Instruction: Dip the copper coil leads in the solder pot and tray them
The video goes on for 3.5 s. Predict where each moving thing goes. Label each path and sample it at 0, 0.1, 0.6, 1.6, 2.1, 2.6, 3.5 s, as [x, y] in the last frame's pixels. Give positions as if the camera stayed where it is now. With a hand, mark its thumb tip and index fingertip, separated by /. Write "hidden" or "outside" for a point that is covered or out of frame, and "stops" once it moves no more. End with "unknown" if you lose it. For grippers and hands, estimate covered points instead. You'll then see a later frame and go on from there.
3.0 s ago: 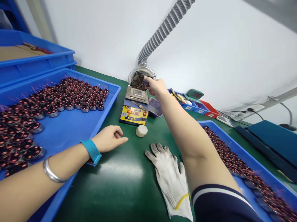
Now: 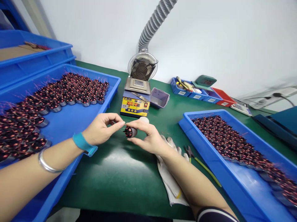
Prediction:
copper coil with wire leads: [130, 131] [130, 132] [128, 134] [131, 130] [153, 87] [151, 78] [149, 65]
left hand: [125, 123]/[123, 127] [125, 124]/[123, 128] [122, 130]/[119, 133] [122, 117]/[116, 128] [128, 124]/[121, 129] [129, 132]/[123, 133] [129, 134]/[123, 134]
right hand: [128, 139]/[125, 126] [128, 139]/[125, 126] [124, 143]/[124, 128] [128, 141]/[127, 123] [150, 82]/[150, 87] unknown

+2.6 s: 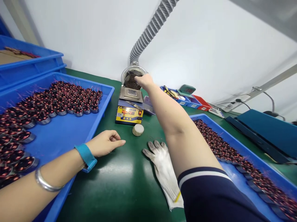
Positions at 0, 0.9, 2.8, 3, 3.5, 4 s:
copper coil with wire leads: [145, 89] [142, 77] hidden hidden hidden hidden
copper coil with wire leads: hidden hidden hidden hidden [87, 113] [136, 131]
left hand: [127, 141]/[120, 142] [127, 143]/[120, 143] [42, 124]/[32, 123] [53, 122]/[42, 120] [90, 115]/[79, 117] [133, 136]/[123, 133]

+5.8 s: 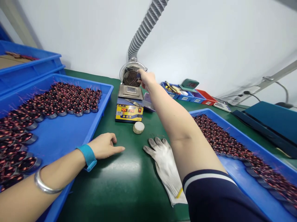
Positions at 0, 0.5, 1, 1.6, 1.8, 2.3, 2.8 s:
copper coil with wire leads: hidden hidden [140, 76] [164, 135] [177, 141] [170, 112] [144, 89]

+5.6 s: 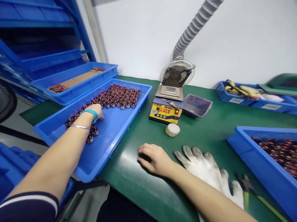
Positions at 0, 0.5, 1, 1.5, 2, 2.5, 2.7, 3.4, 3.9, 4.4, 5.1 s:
copper coil with wire leads: hidden [114, 111] [157, 133] [157, 135] [157, 137] [160, 136] [156, 138] [166, 130] [184, 71] [178, 75] [180, 73]
left hand: [105, 119]/[102, 113] [121, 118]/[116, 114] [153, 131]/[146, 116] [161, 130]/[157, 131] [154, 120]/[148, 124] [149, 112]/[145, 115] [157, 125]/[151, 128] [148, 108]/[147, 120] [156, 134]/[152, 134] [156, 138]/[151, 137] [156, 137]/[151, 137]
right hand: [139, 156]/[138, 154] [143, 150]/[143, 141] [152, 138]/[157, 129] [150, 139]/[157, 132] [149, 140]/[158, 135] [152, 137]/[161, 134] [149, 141]/[157, 137] [159, 132]/[167, 127] [177, 70]/[182, 73] [172, 76]/[178, 76] [173, 74]/[179, 74]

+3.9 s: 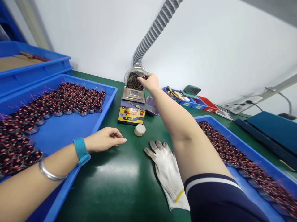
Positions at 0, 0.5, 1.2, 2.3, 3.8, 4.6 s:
copper coil with wire leads: [144, 78] [140, 81] [141, 79] [164, 88] hidden hidden
left hand: [128, 140]/[124, 140] [128, 143]/[123, 143] [128, 143]/[122, 143] [129, 146]/[123, 146] [56, 125]/[35, 120] [130, 135]/[122, 126]
right hand: [139, 76]/[143, 79] [135, 81]/[140, 81] [136, 79]/[141, 79] [159, 83]/[160, 90] [117, 169]/[115, 162] [122, 144]/[125, 130]

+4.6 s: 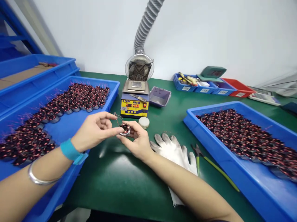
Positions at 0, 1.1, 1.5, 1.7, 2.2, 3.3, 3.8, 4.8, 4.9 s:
copper coil with wire leads: [124, 129] [122, 135] [120, 138] [117, 142] [119, 140] [115, 112] [119, 116] [139, 72] [139, 72]
left hand: [124, 128]/[118, 119] [114, 124]/[109, 125] [115, 128]/[113, 125] [114, 127]/[109, 129] [112, 125]/[108, 127] [103, 102]/[104, 102] [101, 103]/[99, 105] [125, 129]/[122, 128] [125, 128]/[122, 128]
right hand: [118, 137]/[121, 123] [115, 144]/[118, 129] [113, 148]/[116, 133] [111, 151]/[113, 136] [113, 150]/[115, 134] [110, 121]/[112, 106] [114, 124]/[116, 108] [134, 74]/[138, 76] [133, 74]/[138, 76]

